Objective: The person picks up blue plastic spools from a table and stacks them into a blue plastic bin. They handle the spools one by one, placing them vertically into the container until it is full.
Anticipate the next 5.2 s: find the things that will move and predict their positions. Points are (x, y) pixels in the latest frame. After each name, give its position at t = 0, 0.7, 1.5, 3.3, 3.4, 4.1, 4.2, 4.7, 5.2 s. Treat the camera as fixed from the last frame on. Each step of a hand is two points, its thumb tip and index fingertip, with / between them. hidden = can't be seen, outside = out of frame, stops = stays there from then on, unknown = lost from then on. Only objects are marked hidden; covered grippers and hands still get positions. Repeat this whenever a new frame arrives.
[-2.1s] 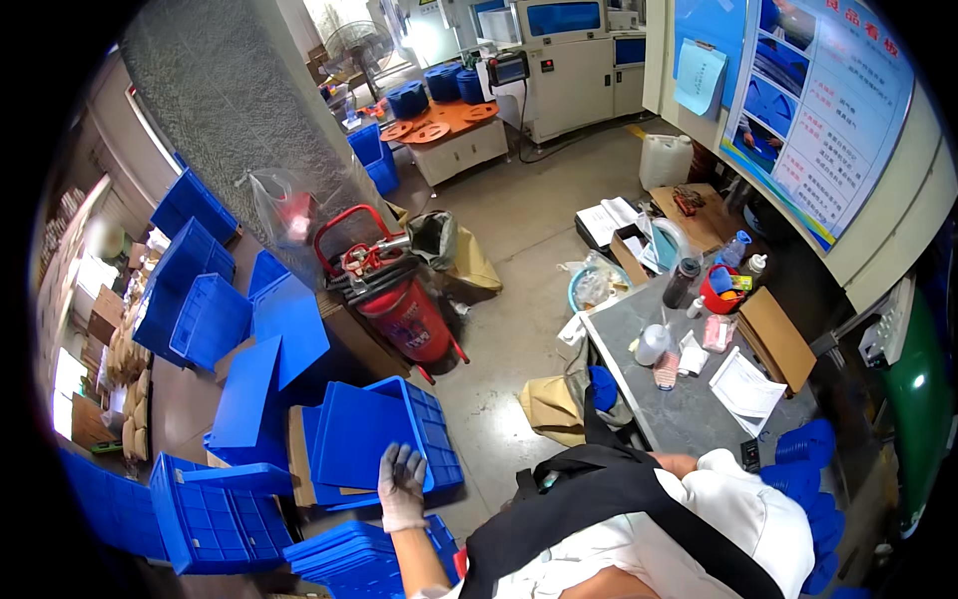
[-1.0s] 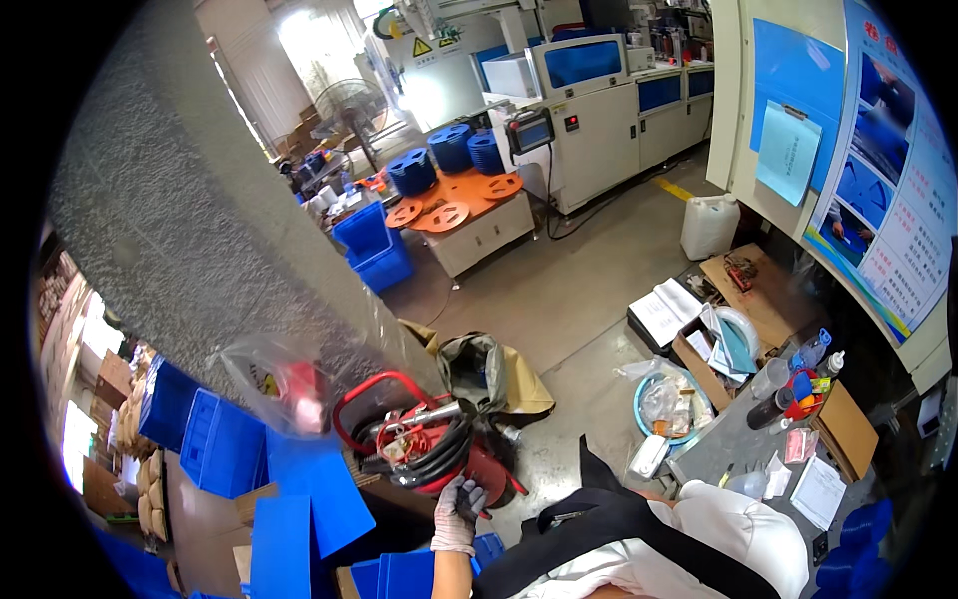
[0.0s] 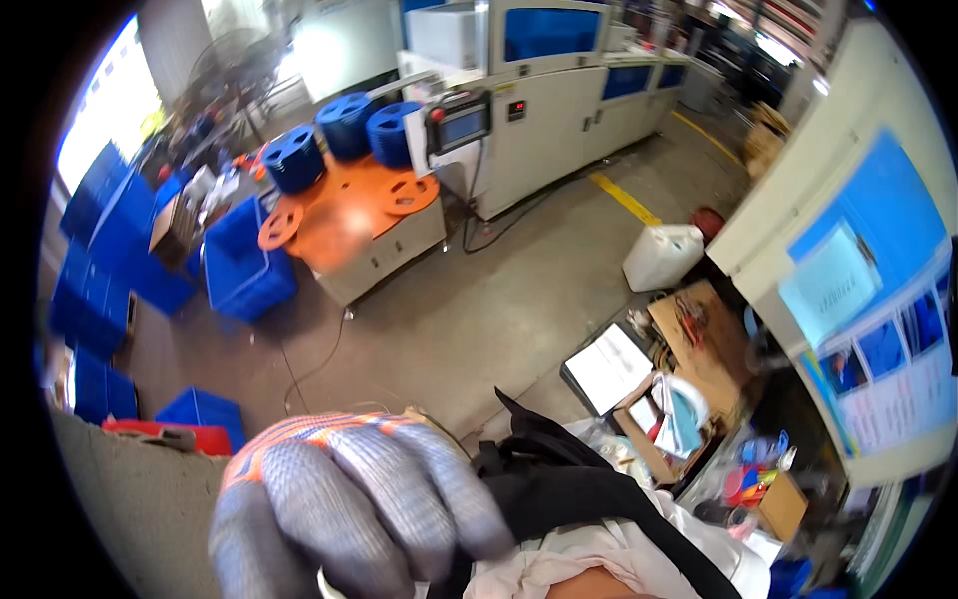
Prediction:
stack of blue plastic spools: (293, 156) (293, 156) (293, 156) (291, 162) (292, 162) (287, 175) (281, 174) (221, 203) (198, 203)
blue plastic spool: (289, 144) (289, 144) (289, 144) (292, 159) (293, 160) (288, 174) (283, 172) (218, 204) (195, 204)
left hand: outside (186, 200)/(193, 165) (195, 309)/(189, 310) (187, 235)/(191, 233) (189, 236)/(193, 234) (191, 226)/(195, 225) (191, 223)/(195, 222) (173, 253)/(174, 259) (151, 306)/(153, 315)
right hand: (603, 472)/(606, 467) (522, 347)/(526, 350) (347, 285)/(353, 287) (256, 190)/(270, 189) (257, 191)/(270, 190) (256, 201)/(264, 197) (248, 199)/(257, 194) (203, 176)/(207, 180) (177, 177)/(180, 181)

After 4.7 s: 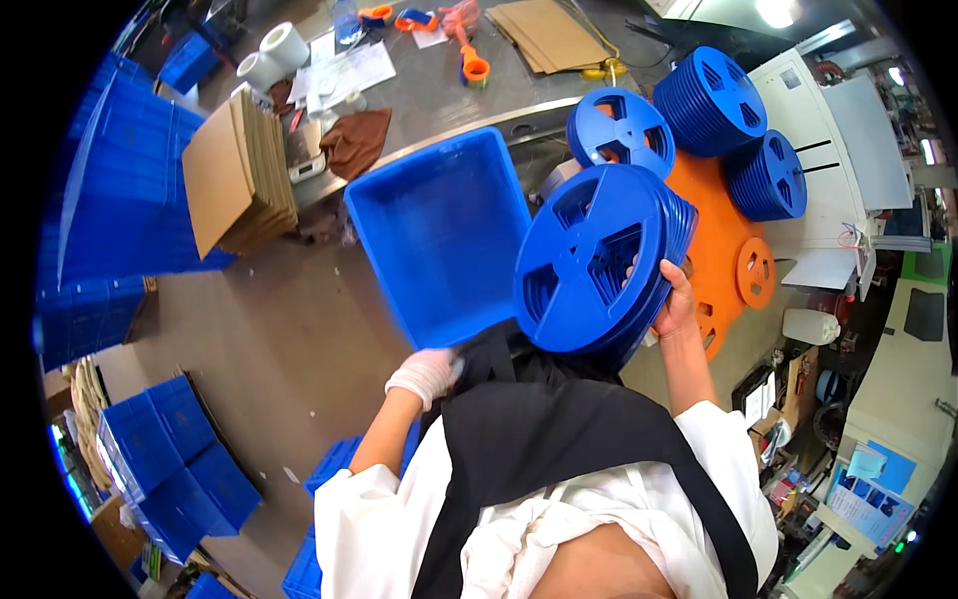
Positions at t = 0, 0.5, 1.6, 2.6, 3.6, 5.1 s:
stack of blue plastic spools: (606, 265) (536, 260) (605, 315) (589, 316) (611, 326) (606, 322)
blue plastic spool: (588, 256) (511, 264) (598, 317) (570, 323) (597, 329) (434, 291)
left hand: (461, 364)/(453, 365) (443, 477)/(441, 478) (497, 376)/(506, 330) (491, 391)/(505, 387) (568, 345)/(577, 305) (391, 356)/(398, 344)
right hand: (659, 267)/(641, 254) (613, 283)/(589, 267) (707, 370)/(686, 352) (701, 379)/(676, 367) (700, 410)/(672, 392) (680, 341)/(658, 312)

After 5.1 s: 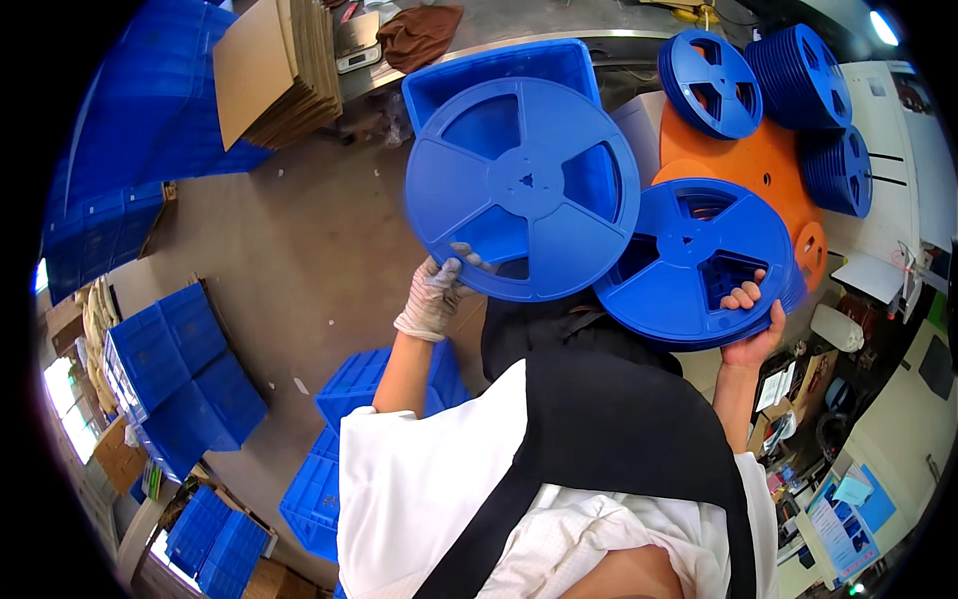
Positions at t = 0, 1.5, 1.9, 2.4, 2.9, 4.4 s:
stack of blue plastic spools: (695, 264) (641, 295) (656, 307) (664, 321) (684, 334) (636, 326)
blue plastic spool: (522, 189) (574, 163) (592, 174) stops
blue plastic spool: (693, 255) (646, 241) (674, 263) (701, 290) (733, 325) (567, 168)
left hand: (456, 259)/(464, 246) (591, 162)/(575, 167) (596, 165)/(583, 165) (658, 346)/(680, 311) (574, 316)/(617, 300) (558, 188)/(548, 192)
right hand: (777, 304)/(758, 267) (688, 336)/(669, 325) (701, 361)/(685, 344) (718, 404)/(704, 383) (732, 424)/(722, 398) (674, 376)/(659, 359)

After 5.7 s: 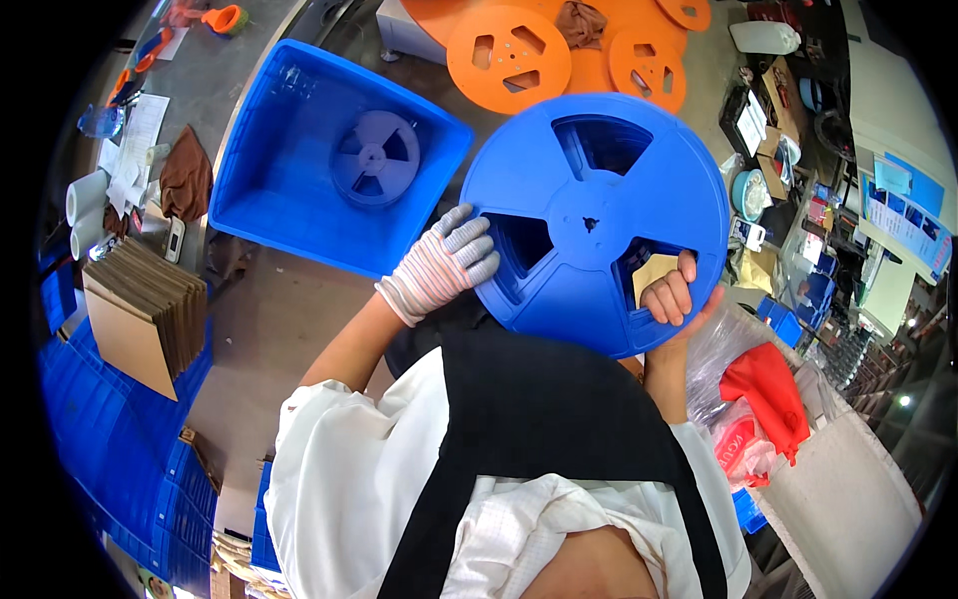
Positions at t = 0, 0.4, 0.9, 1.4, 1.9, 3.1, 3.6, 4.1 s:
stack of blue plastic spools: (594, 225) (588, 209) (584, 206) (566, 201) (575, 185) (523, 210) (537, 200) (552, 196)
blue plastic spool: (594, 225) (585, 208) (387, 168) (353, 191) (345, 168) stops
blue plastic spool: hidden hidden (572, 199) (550, 192) (568, 182) (517, 207) (531, 199) (517, 179)
left hand: (476, 265)/(496, 257) (463, 255)/(485, 242) (377, 261)/(379, 248) (365, 218)/(363, 213) (369, 224)/(343, 204) (510, 241)/(503, 174) (435, 236)/(428, 185) (414, 259)/(428, 235)
right hand: (725, 287)/(694, 275) (729, 254)/(692, 237) (667, 207)/(634, 191) (638, 211)/(619, 195) (718, 250)/(682, 233) (695, 253)/(639, 242) (708, 228)/(654, 215) (664, 162)/(609, 146)

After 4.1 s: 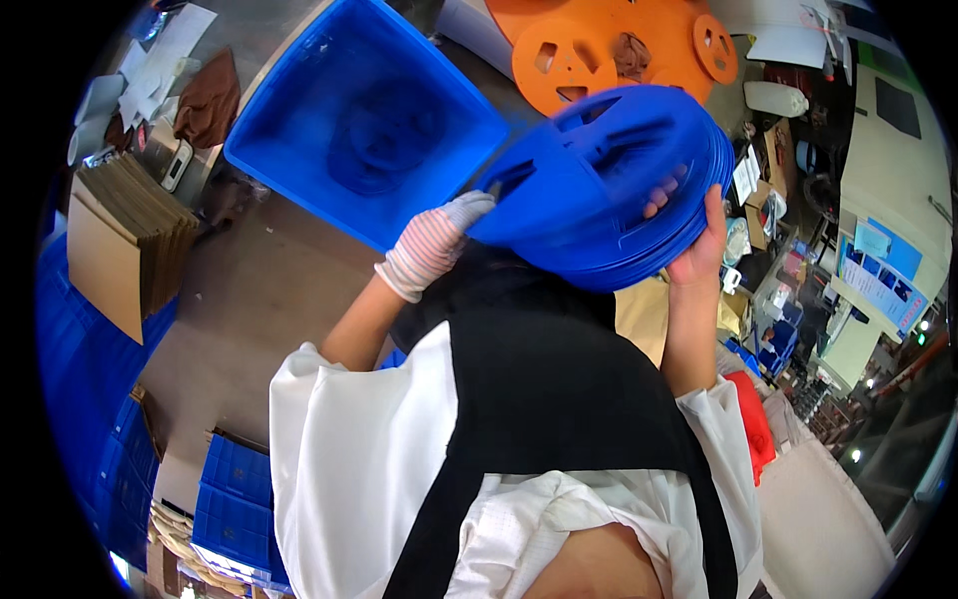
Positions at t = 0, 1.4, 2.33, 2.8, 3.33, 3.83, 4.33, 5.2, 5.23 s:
stack of blue plastic spools: (621, 192) (626, 185) (612, 187) (630, 201) (619, 210) (631, 228) (634, 208) (630, 199) (627, 197)
blue plastic spool: (581, 174) (386, 135) (386, 135) hidden hidden hidden hidden hidden hidden
blue plastic spool: hidden (626, 184) (612, 182) (489, 108) (420, 132) (409, 129) (406, 138) stops
blue plastic spool: hidden hidden hidden (621, 194) (612, 201) (624, 216) (631, 208) (628, 196) (625, 192)
left hand: (464, 225)/(486, 204) (396, 162)/(371, 147) (494, 250)/(520, 214) (431, 211)/(434, 191) (384, 218)/(390, 204) (399, 171)/(377, 181) (407, 127)/(384, 103) (506, 251)/(537, 217) (506, 246)/(538, 216)
right hand: (718, 184)/(676, 163) (753, 267)/(720, 244) (753, 233)/(716, 216) (707, 195)/(674, 182) (695, 218)/(673, 209) (682, 256)/(675, 240) (731, 302)/(718, 271) (737, 251)/(714, 221) (736, 246)/(713, 217)

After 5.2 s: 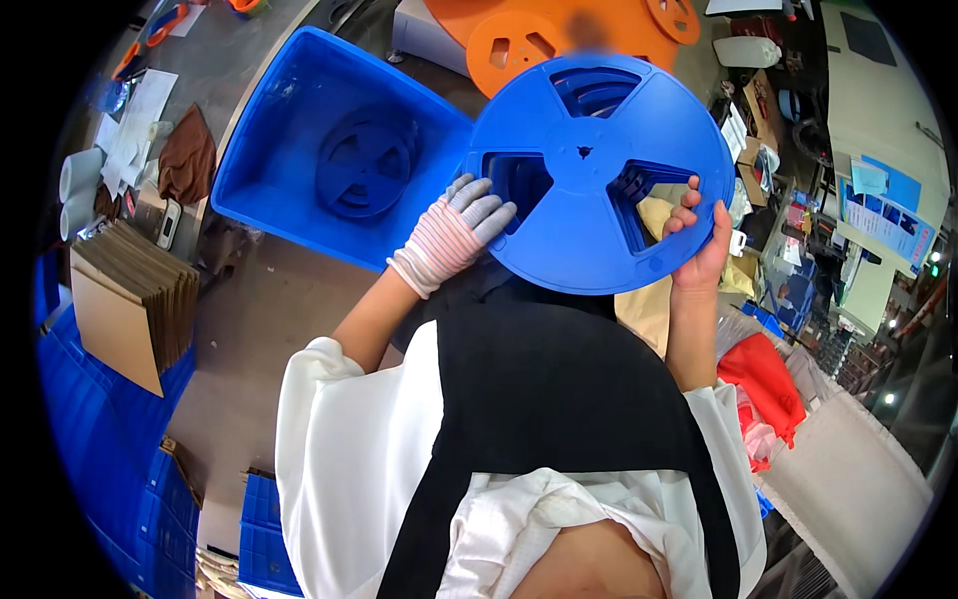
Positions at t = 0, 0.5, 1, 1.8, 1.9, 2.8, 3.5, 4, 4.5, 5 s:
stack of blue plastic spools: (599, 174) (627, 184) (604, 189) (597, 162) (593, 167) (594, 168) (611, 178) (593, 181) (631, 161) (635, 168)
blue plastic spool: (596, 169) (425, 137) (365, 181) (375, 153) (375, 153) (375, 153) hidden hidden hidden hidden
blue plastic spool: hidden (615, 176) (590, 182) (597, 162) (593, 167) (595, 169) (400, 154) (377, 161) (383, 222) (383, 222)
left hand: (485, 246)/(509, 210) (389, 226)/(394, 213) (369, 212)/(367, 206) (368, 152)/(341, 134) (427, 132)/(392, 90) (484, 246)/(507, 215) (389, 267)/(393, 248) (377, 204)/(368, 204) (486, 395)/(575, 311) outside/(685, 564)
right hand: (721, 203)/(691, 177) (683, 183)/(662, 169) (664, 187)/(641, 181) (724, 225)/(704, 193) (725, 229)/(702, 198) (731, 187)/(693, 156) (667, 169)/(643, 161) (647, 180)/(631, 183) (715, 189)/(684, 183) (704, 183)/(675, 181)

